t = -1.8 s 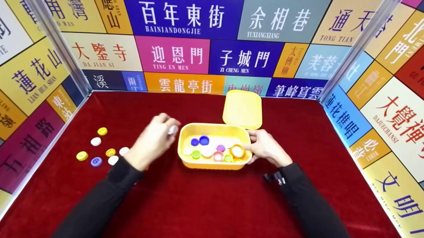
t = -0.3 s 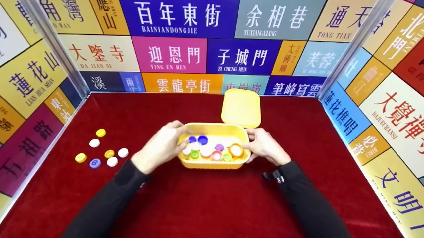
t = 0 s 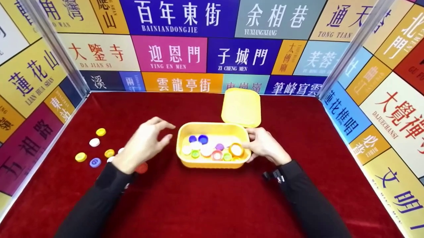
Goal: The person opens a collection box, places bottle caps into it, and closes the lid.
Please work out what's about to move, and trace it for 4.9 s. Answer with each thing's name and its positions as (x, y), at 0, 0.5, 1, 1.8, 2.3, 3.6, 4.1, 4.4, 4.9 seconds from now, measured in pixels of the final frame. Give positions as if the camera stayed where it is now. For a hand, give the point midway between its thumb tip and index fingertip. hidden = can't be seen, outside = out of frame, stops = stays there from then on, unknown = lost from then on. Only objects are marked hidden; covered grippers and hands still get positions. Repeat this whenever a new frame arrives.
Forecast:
red bottle cap: (142, 168) (142, 167) (143, 166) (155, 147) (186, 137) (202, 140) stops
left hand: (178, 129) (162, 151) (153, 165) (166, 144) (195, 136) (207, 139) (190, 132) (171, 128) (145, 139)

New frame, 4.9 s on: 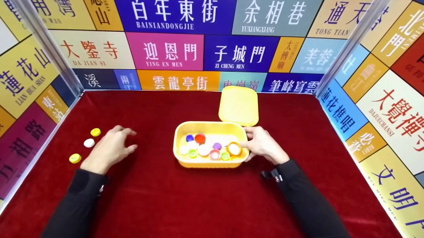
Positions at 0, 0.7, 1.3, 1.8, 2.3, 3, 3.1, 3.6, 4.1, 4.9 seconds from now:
white bottle cap: (120, 152) (121, 151) (137, 144) (169, 134) (198, 143) (204, 147) stops
left hand: (141, 138) (129, 149) (146, 140) (179, 131) (207, 141) (211, 140) (211, 140) (208, 136) (191, 126) (118, 124)

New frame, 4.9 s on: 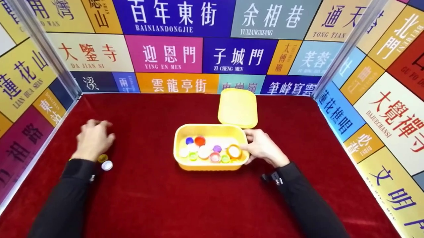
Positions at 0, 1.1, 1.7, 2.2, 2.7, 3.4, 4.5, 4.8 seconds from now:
yellow bottle cap: hidden (114, 131) (177, 132) (205, 143) (208, 145) stops
left hand: (117, 127) (122, 128) (186, 129) (210, 138) (206, 138) (181, 128) (108, 132) (100, 139)

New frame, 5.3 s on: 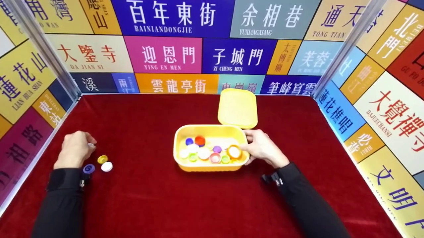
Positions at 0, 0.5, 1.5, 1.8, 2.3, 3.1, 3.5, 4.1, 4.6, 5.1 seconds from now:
white bottle cap: (91, 145) (112, 138) (187, 145) (191, 150) (193, 156) stops
yellow bottle cap: (73, 163) (73, 163) (73, 163) (73, 163) (73, 163) (73, 163) (73, 163) (77, 161) (80, 159) (121, 137)
left hand: (98, 142) (122, 132) (197, 143) (200, 147) (200, 147) (179, 135) (139, 134) (85, 157) (82, 156) (127, 132)

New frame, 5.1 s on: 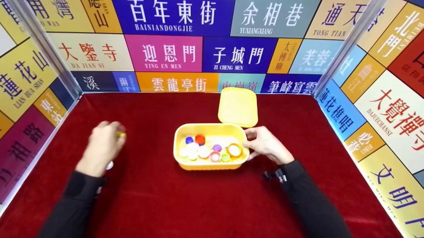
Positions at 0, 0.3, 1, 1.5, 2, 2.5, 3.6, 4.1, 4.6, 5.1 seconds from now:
yellow bottle cap: (121, 135) (165, 132) (183, 141) stops
golden yellow bottle cap: (103, 157) (103, 157) (103, 157) (103, 157) (103, 157) (103, 157) (106, 155) (133, 132) (173, 135) (192, 153)
left hand: (128, 131) (173, 129) (189, 138) (186, 135) (164, 126) (125, 132) (112, 150) (143, 130) (182, 134) (201, 149)

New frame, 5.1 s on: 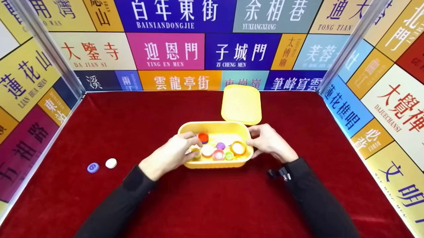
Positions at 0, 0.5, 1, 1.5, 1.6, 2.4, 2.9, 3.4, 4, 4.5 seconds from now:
blue bottle cap: (93, 167) (93, 167) (93, 167) (92, 168) (92, 168) (92, 168) (92, 161) (140, 135) (201, 130) (215, 138)
left hand: (204, 147) (204, 146) (199, 140) (157, 138) (146, 140) (98, 165) (99, 158) (147, 131) (208, 129) (220, 132)

